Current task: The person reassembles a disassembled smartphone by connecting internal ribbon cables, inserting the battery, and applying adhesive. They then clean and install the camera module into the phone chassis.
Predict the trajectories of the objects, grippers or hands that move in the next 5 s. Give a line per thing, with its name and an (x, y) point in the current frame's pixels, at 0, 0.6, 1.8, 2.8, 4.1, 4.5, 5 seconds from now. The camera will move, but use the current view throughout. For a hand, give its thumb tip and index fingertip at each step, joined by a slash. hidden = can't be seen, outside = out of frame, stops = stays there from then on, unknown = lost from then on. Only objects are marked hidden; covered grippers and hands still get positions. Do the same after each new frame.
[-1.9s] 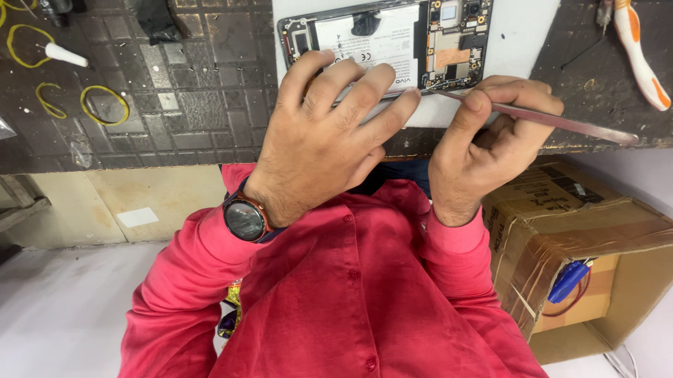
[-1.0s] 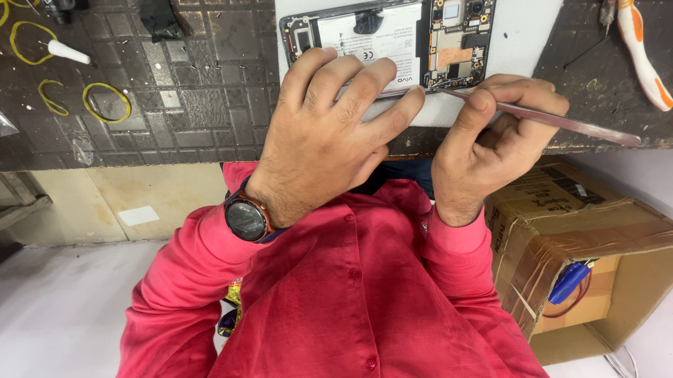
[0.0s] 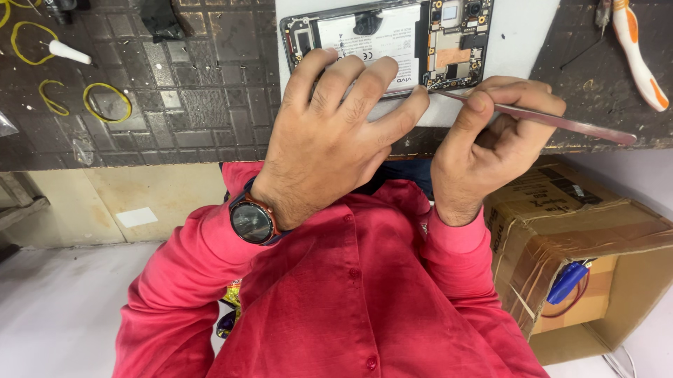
metal tweezers: (536, 117) (536, 118) (528, 119) (537, 122) (527, 123) (523, 123) (518, 121)
left hand: (379, 126)/(411, 96) (377, 128)/(413, 97) (379, 131)/(413, 97) (375, 138)/(410, 103) (368, 133)/(395, 100) (365, 129)/(379, 101) (365, 129)/(378, 103)
right hand: (480, 90)/(497, 95) (480, 91)/(498, 96) (458, 89)/(480, 93) (477, 102)/(502, 105) (462, 97)/(490, 98) (461, 100)/(486, 100) (452, 97)/(484, 96)

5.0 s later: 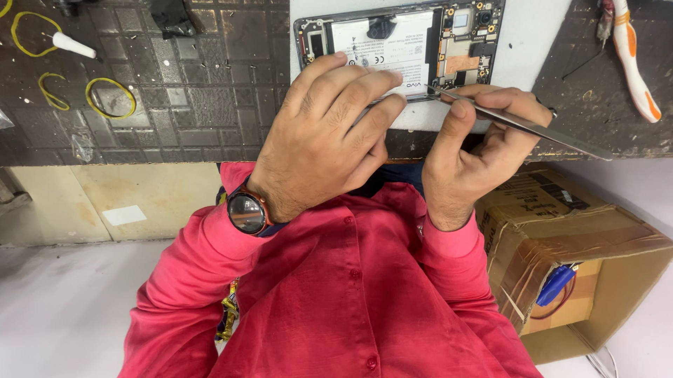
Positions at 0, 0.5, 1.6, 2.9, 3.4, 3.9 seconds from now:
metal tweezers: (523, 124) (524, 131) (540, 139) (548, 149) (555, 159) (576, 164)
left hand: (373, 128)/(388, 103) (373, 127)/(389, 102) (370, 132)/(378, 101) (391, 101)/(401, 27) (392, 105)/(398, 29) (389, 107)/(390, 28)
right hand: (460, 99)/(491, 99) (464, 104)/(493, 103) (498, 123)/(525, 111) (513, 133)/(530, 122) (523, 150)/(533, 131) (558, 163)/(570, 120)

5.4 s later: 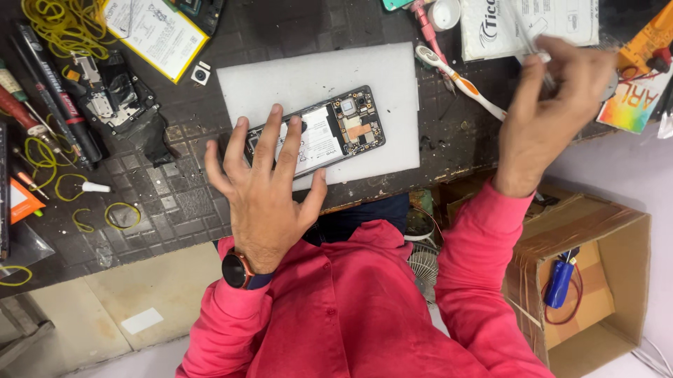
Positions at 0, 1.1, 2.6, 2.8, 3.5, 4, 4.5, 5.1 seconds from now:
white and blue glue tube: hidden (584, 29) (357, 146) (352, 144) (340, 133) (338, 132) (342, 127) (336, 124)
left hand: (320, 170)/(295, 121) (295, 135)/(293, 116) (277, 123)/(278, 121) stops
right hand: (534, 66)/(543, 48) (596, 86)/(605, 66) (340, 147)/(353, 122) (336, 141)/(344, 116) (339, 127)/(340, 109) (339, 129)/(337, 111) (346, 120)/(339, 102) (341, 117)/(335, 96)

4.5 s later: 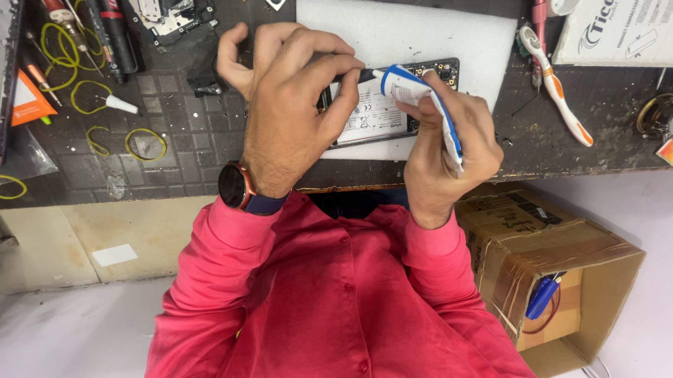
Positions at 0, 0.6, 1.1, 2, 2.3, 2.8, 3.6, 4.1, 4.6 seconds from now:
white and blue glue tube: (425, 103) (420, 98) (421, 92) (412, 93) (412, 94) (415, 92) (520, 149) (526, 157) (611, 198)
left hand: (349, 79)/(349, 76) (349, 79)/(349, 76) (348, 77)/(350, 78) (347, 76)/(350, 71) (349, 75)/(352, 73) (350, 76)/(353, 74) (346, 131)/(361, 84) (360, 125)/(356, 84) (337, 147)/(343, 132)
right hand: (426, 95)/(431, 74) (423, 91)/(431, 65) (428, 84)/(437, 60) (421, 81)/(431, 59) (421, 78)/(432, 56) (422, 85)/(436, 64) (524, 142)/(535, 125) (532, 156)/(541, 137) (628, 200)/(619, 161)

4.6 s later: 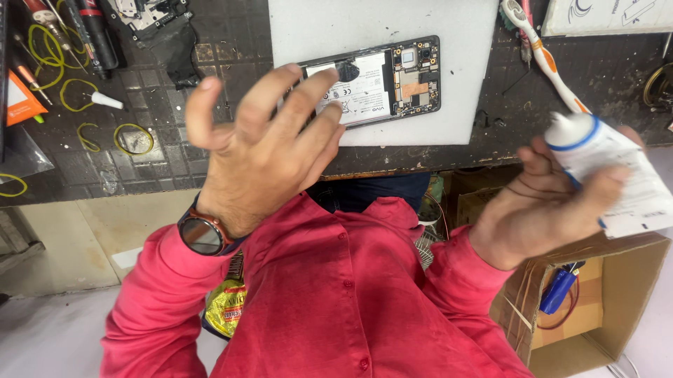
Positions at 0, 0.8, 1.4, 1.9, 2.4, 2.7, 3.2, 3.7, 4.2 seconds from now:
white and blue glue tube: (610, 170) (474, 133) (411, 88) (392, 79) (390, 78) (396, 76) (389, 81) (486, 120) (519, 141)
left hand: (315, 132)/(319, 116) (343, 77)/(345, 62) (328, 53)/(334, 51) (328, 51)/(332, 49) (327, 49)/(331, 47) (329, 47)/(333, 48) (326, 46)/(330, 47) (330, 104)/(333, 72) (341, 122)/(339, 73)
right hand: (627, 170)/(619, 130) (456, 123)/(464, 102) (408, 74)/(402, 56) (401, 67)/(394, 44) (401, 65)/(394, 43) (404, 63)/(400, 39) (401, 78)/(395, 54) (486, 104)/(488, 86) (518, 132)/(522, 114)

